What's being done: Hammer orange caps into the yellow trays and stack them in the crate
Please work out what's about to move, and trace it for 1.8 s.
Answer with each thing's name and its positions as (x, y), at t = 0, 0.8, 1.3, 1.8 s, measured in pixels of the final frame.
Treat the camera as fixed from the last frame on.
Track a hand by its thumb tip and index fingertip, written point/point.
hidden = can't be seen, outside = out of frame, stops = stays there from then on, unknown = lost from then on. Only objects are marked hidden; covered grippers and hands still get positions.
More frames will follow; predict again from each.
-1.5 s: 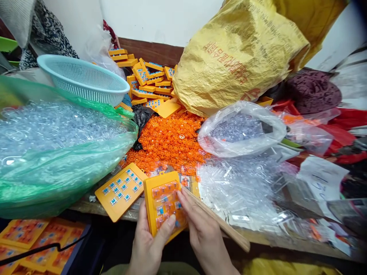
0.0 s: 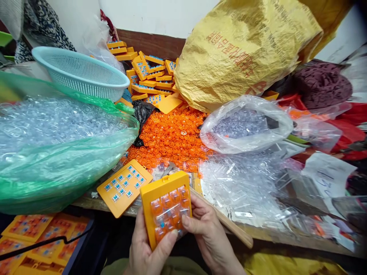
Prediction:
yellow tray with blue switches: (167, 209) (159, 213) (152, 209) (154, 216)
left hand: (171, 225)/(151, 198) (160, 228)/(141, 198) (143, 211)/(138, 189) (132, 203)/(141, 192)
right hand: (181, 220)/(176, 192) (170, 217)/(165, 192) (114, 132)/(111, 123) (86, 117)/(90, 123)

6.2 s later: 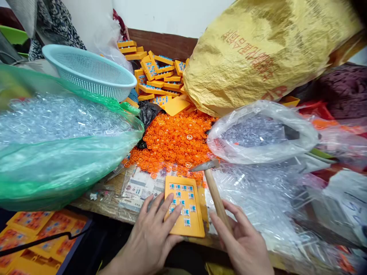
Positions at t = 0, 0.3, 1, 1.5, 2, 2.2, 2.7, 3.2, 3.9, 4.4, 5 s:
wooden-handled hammer: (217, 199) (203, 202) (216, 209) (199, 202) (217, 206) (217, 207) (205, 205) (220, 209) (212, 216) (224, 216) (223, 216)
orange cap: hidden hidden hidden (171, 179) (174, 190) stops
left hand: (174, 234)/(181, 208) (161, 197)/(164, 185) (164, 184)/(169, 174) (170, 185)/(176, 166) (170, 169)/(173, 173) (174, 177)/(179, 169) (177, 185)/(181, 167) (175, 175)/(183, 176) (168, 171)/(171, 171) (172, 189)/(178, 178) (186, 187)/(186, 170)
right hand: (210, 213)/(214, 201) (196, 217)/(202, 205) (214, 226)/(216, 208) (208, 222)/(201, 198) (213, 219)/(216, 202) (215, 224)/(217, 204) (213, 225)/(208, 203) (218, 224)/(220, 205) (203, 231)/(213, 210) (219, 231)/(224, 213) (225, 233)/(224, 212)

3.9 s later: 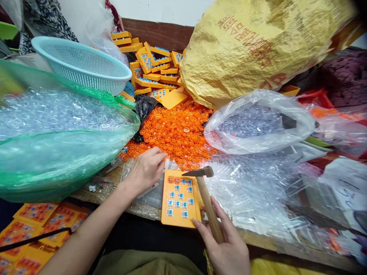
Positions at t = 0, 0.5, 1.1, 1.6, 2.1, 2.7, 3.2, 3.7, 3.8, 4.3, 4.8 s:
wooden-handled hammer: (208, 204) (219, 204) (218, 203) (217, 203) (216, 207) (230, 208) (217, 206) (224, 210) (223, 210) (230, 217) (219, 216)
orange cap: hidden hidden hidden hidden (149, 180) (192, 177) (190, 179) (190, 184) stops
left hand: (164, 163)/(168, 163) (168, 179)/(174, 169) (183, 178)/(183, 162) (183, 170)/(188, 171) (149, 184)/(154, 180) (193, 186)/(196, 168) (190, 185)/(192, 164) (153, 174)/(158, 177) (154, 176)/(158, 177) (191, 192)/(198, 177) (191, 192)/(195, 177)
right hand: (199, 218)/(209, 199) (214, 217)/(220, 201) (219, 219)/(219, 200) (213, 217)/(218, 202) (213, 222)/(217, 206) (229, 225)/(230, 206) (223, 226)/(220, 206) (223, 226)/(227, 210) (222, 227)/(226, 211) (229, 235)/(230, 216) (229, 242)/(224, 220)

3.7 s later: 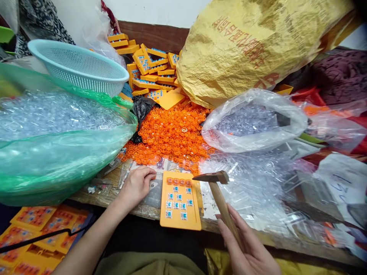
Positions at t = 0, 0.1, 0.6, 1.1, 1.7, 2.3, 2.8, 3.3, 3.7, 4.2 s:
wooden-handled hammer: (222, 208) (221, 208) (228, 214) (217, 213) (227, 215) (225, 219) (220, 223) (209, 221) (213, 221) (205, 202)
left hand: (152, 174)/(157, 176) (153, 176)/(157, 177) (189, 190)/(197, 176) (189, 191)/(193, 176) (159, 170)/(163, 170) (151, 174)/(154, 172) (183, 197)/(186, 182) (180, 197)/(179, 178) (174, 190)/(172, 176) (148, 172)/(150, 172)
right hand: (221, 223)/(225, 207) (220, 224)/(224, 208) (227, 232)/(228, 213) (228, 238)/(222, 217) (226, 234)/(230, 215) (223, 238)/(226, 219) (221, 242)/(224, 223) (221, 245)/(212, 220) (219, 243)/(220, 221) (194, 215)/(211, 193)

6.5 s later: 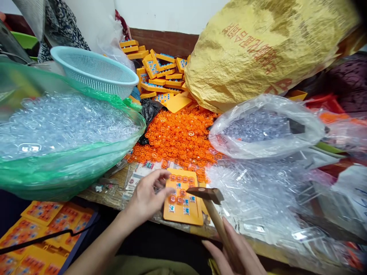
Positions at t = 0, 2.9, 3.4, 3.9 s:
left hand: (169, 185)/(171, 176) (166, 207)/(174, 191) (162, 205)/(171, 184) (164, 207)/(164, 185)

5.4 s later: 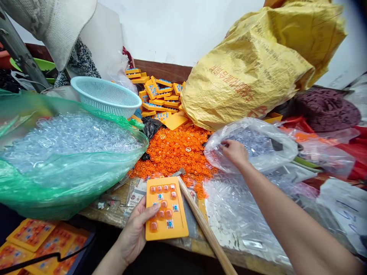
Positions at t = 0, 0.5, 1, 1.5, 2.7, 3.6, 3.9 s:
yellow tray with blue switches: (166, 208) (165, 207) (163, 207) (160, 208) (166, 224) (168, 227) (170, 230)
left hand: (161, 204)/(156, 187) (161, 205)/(159, 189) (165, 207)/(157, 192) (170, 219)/(152, 201) (153, 204)/(157, 197) (161, 218)/(164, 209) (161, 223)/(164, 210)
right hand: (220, 146)/(223, 144) (218, 146)/(221, 144) (191, 195)/(189, 186) (174, 216)/(179, 212) (225, 185)/(218, 177) (169, 221)/(191, 195) (170, 228)/(190, 193)

